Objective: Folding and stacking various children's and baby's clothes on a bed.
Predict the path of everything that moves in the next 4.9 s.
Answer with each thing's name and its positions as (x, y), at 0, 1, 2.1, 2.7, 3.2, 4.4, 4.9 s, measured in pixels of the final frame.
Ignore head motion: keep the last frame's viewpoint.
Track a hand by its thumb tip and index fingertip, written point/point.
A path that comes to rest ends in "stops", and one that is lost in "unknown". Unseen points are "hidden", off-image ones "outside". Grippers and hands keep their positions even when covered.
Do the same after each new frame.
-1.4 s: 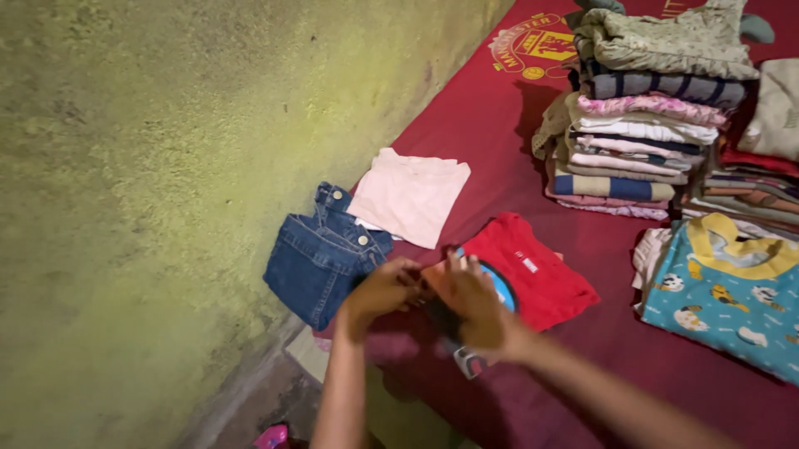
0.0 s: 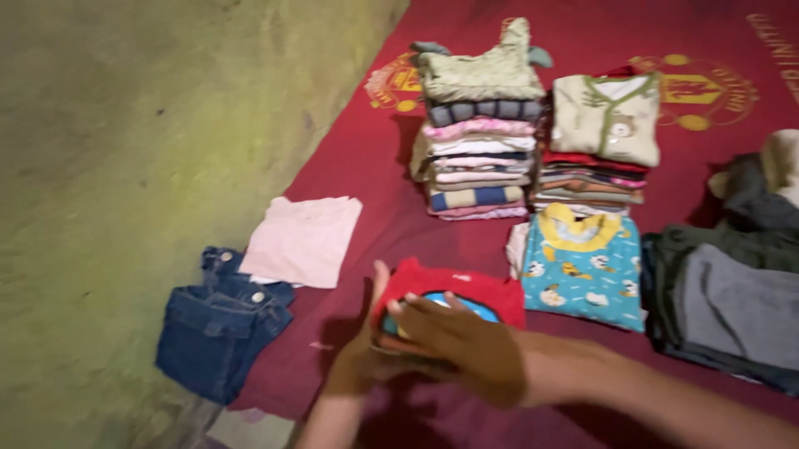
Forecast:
folded bundle topped by red Marvel T-shirt: (449, 312) (591, 251) (605, 241) (724, 111) (580, 291) (581, 306) (580, 301)
folded bundle topped by teal shirt with yellow collar: (582, 268) hidden (587, 284) (725, 161) hidden (552, 371) (549, 365)
folded white baby shirt: (517, 249) hidden (627, 324) (675, 377) (675, 377) hidden hidden
left hand: (378, 269)/(449, 301) (542, 242)/(519, 228) (554, 313)/(553, 304) (505, 286)/(517, 310) (547, 294)/(545, 282) (518, 352)/(506, 292) (527, 344)/(513, 299)
right hand: (449, 382)/(402, 321) (598, 338)/(543, 281) (619, 291)/(593, 249) (744, 183)/(725, 138) (578, 365)/(541, 315) (563, 369)/(542, 331) (564, 347)/(541, 317)

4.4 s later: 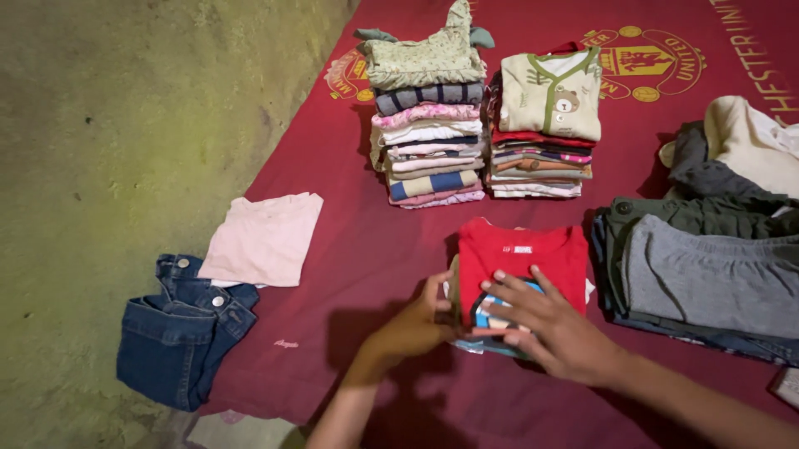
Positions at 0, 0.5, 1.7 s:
right hand: (504, 344)/(483, 309) (506, 323)/(483, 296) (534, 346)/(481, 296)

